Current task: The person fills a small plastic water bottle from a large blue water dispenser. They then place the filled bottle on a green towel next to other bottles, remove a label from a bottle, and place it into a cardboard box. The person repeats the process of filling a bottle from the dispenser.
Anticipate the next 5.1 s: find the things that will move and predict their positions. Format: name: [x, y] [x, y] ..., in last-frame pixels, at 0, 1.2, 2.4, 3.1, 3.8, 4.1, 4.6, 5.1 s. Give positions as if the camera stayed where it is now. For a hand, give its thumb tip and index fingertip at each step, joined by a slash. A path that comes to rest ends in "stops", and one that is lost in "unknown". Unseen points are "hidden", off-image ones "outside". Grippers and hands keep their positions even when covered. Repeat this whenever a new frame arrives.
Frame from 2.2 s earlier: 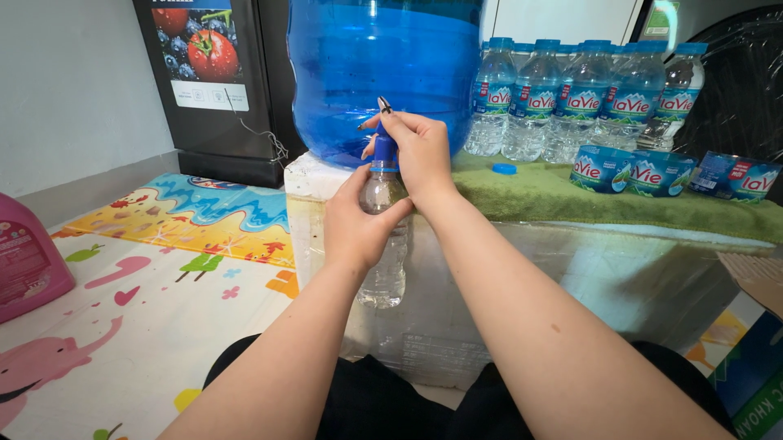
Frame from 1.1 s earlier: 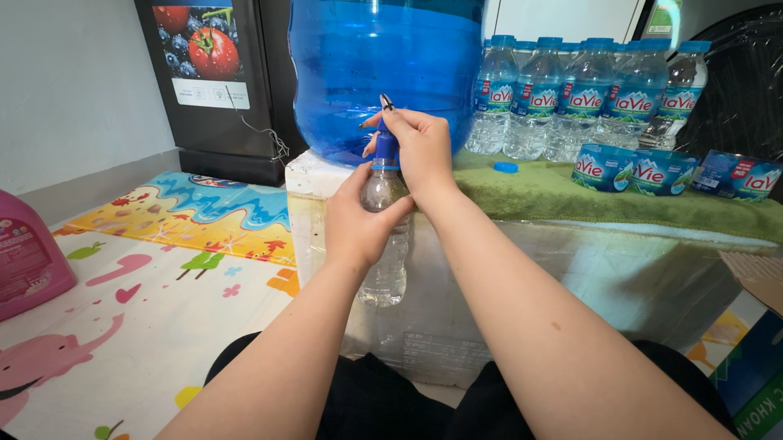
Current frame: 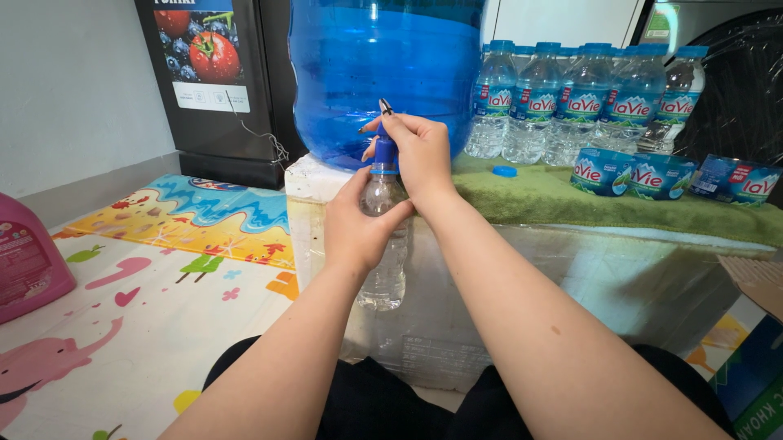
small clear plastic water bottle: [383, 243] [383, 242] [386, 243] [409, 256] [497, 162] [524, 130] [532, 101] [529, 112]
blue bottle cap: [504, 171] [504, 171] [504, 171] hidden hidden [556, 15] [555, 2] [548, 29]
left hand: [418, 203]/[389, 170] [416, 204]/[388, 170] [417, 207]/[372, 171] [438, 219]/[389, 197] [551, 120]/[492, 81] [578, 85]/[512, 55] [589, 57]/[540, 42] [575, 77]/[540, 63]
right hand: [382, 114]/[364, 125] [382, 112]/[364, 125] [387, 141]/[382, 112] [483, 168]/[482, 152] [527, 151]/[531, 143] [556, 10]/[556, 6] [563, 6]/outside [559, 24]/[537, 21]

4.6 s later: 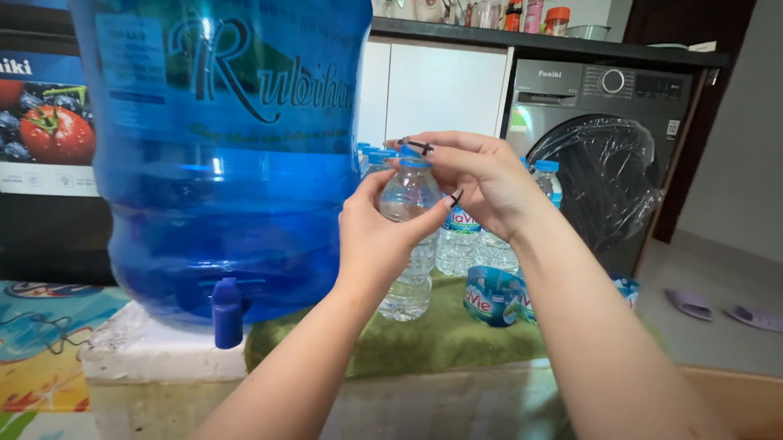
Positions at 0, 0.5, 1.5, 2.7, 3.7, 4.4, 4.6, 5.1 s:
blue bottle cap: [412, 152] [411, 171] [412, 171] [409, 175] [417, 172] [410, 175] stops
left hand: [458, 202]/[409, 175] [448, 218]/[413, 192] [448, 222]/[412, 196] [433, 228]/[396, 210] [458, 225]/[423, 209] stops
right hand: [422, 153]/[410, 140] [423, 163]/[402, 156] [403, 168]/[396, 164] [419, 178]/[401, 177] [423, 159]/[401, 143] [414, 168]/[389, 161] [415, 168]/[389, 167] [417, 150]/[383, 168]

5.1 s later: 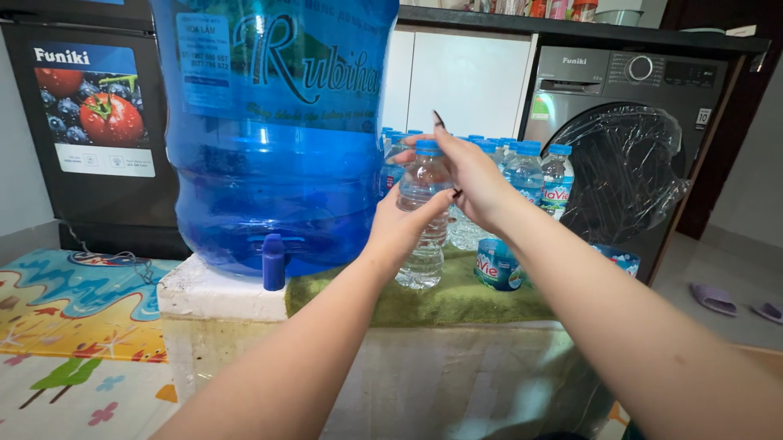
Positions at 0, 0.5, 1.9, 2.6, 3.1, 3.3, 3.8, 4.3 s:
blue LaVie bottle label: [498, 264] [498, 264] [498, 264] [508, 270] [523, 251] [526, 257] [499, 277] [480, 290]
left hand: [470, 194]/[441, 180] [471, 194]/[442, 181] [466, 191]/[443, 184] [463, 230]/[464, 175] [477, 272]/[503, 230] [490, 264]/[512, 216] [464, 272]/[467, 261] [453, 268]/[457, 244]
right hand: [435, 127]/[405, 144] [419, 138]/[427, 154] [428, 137]/[418, 141] [502, 269]/[499, 259] [538, 247]/[516, 251] [540, 249]/[515, 249] [535, 249]/[517, 253] [513, 267]/[500, 259]

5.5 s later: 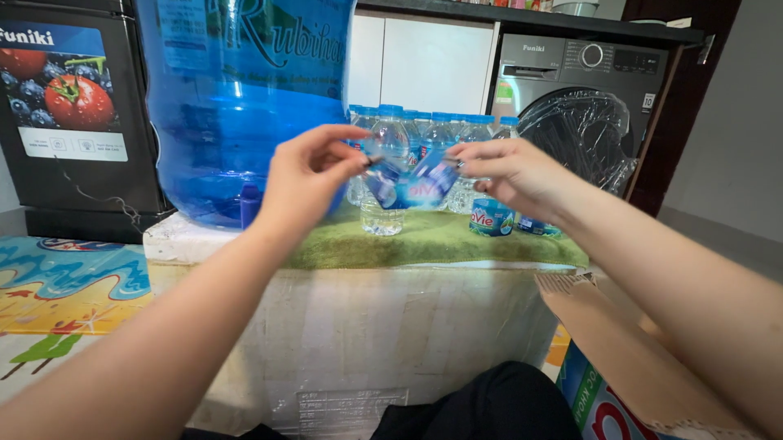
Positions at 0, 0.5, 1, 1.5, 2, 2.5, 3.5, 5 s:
small clear plastic water bottle: [387, 174] [384, 172] [408, 195] [424, 211] [402, 208] [421, 204] [439, 208] [399, 188]
blue bottle cap: [390, 111] [388, 111] [412, 118] [427, 133] [405, 129] [451, 116] [478, 131] [411, 113]
blue LaVie bottle label: [412, 183] [488, 191] [454, 182] [461, 211] [445, 186] [443, 179] [463, 184] [407, 166]
left hand: [367, 168]/[370, 136] [399, 186]/[356, 154] [409, 175]/[421, 192] [422, 173]/[425, 194] [382, 183]/[413, 207] [397, 170]/[441, 204] [373, 169]/[442, 212] [428, 210]/[401, 197]
right hand: [457, 168]/[448, 164] [485, 157]/[477, 153] [458, 162]/[448, 150] [450, 174]/[454, 166] [467, 189]/[464, 175] [451, 186]/[434, 166] [473, 186]/[449, 145] [464, 183]/[458, 180]

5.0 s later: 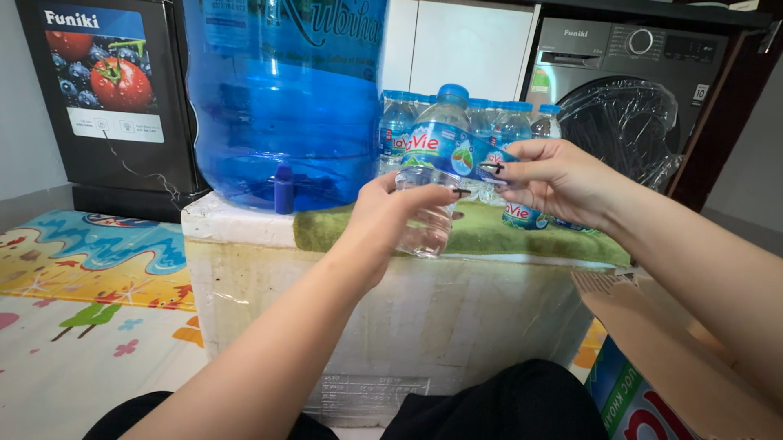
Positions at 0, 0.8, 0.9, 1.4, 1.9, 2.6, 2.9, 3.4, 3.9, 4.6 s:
small clear plastic water bottle: [436, 174] [410, 187] [408, 186] [407, 178] [413, 182] [434, 182] [444, 195] [442, 206] [437, 217] [443, 221]
blue bottle cap: [453, 94] [428, 99] [425, 97] [429, 83] [438, 92] [471, 89] [479, 113] [466, 131] [455, 140] [464, 142]
blue LaVie bottle label: [443, 152] [414, 158] [415, 159] [413, 151] [420, 154] [444, 152] [452, 175] [449, 182] [441, 199] [447, 198]
left hand: [467, 197]/[435, 184] [377, 185]/[428, 195] [374, 183]/[425, 194] [367, 185]/[438, 181] [378, 186]/[441, 184] [378, 176]/[457, 177] [408, 192]/[477, 217] [468, 184]/[458, 200] [466, 208]/[448, 214] [476, 210]/[458, 213]
right hand: [501, 172]/[495, 168] [450, 169]/[463, 174] [445, 168]/[458, 172] [444, 149]/[450, 160] [443, 150]/[454, 165] [464, 145]/[443, 134] [464, 171]/[445, 147] [453, 158]/[450, 176] [447, 143]/[433, 171] [457, 173]/[460, 186]

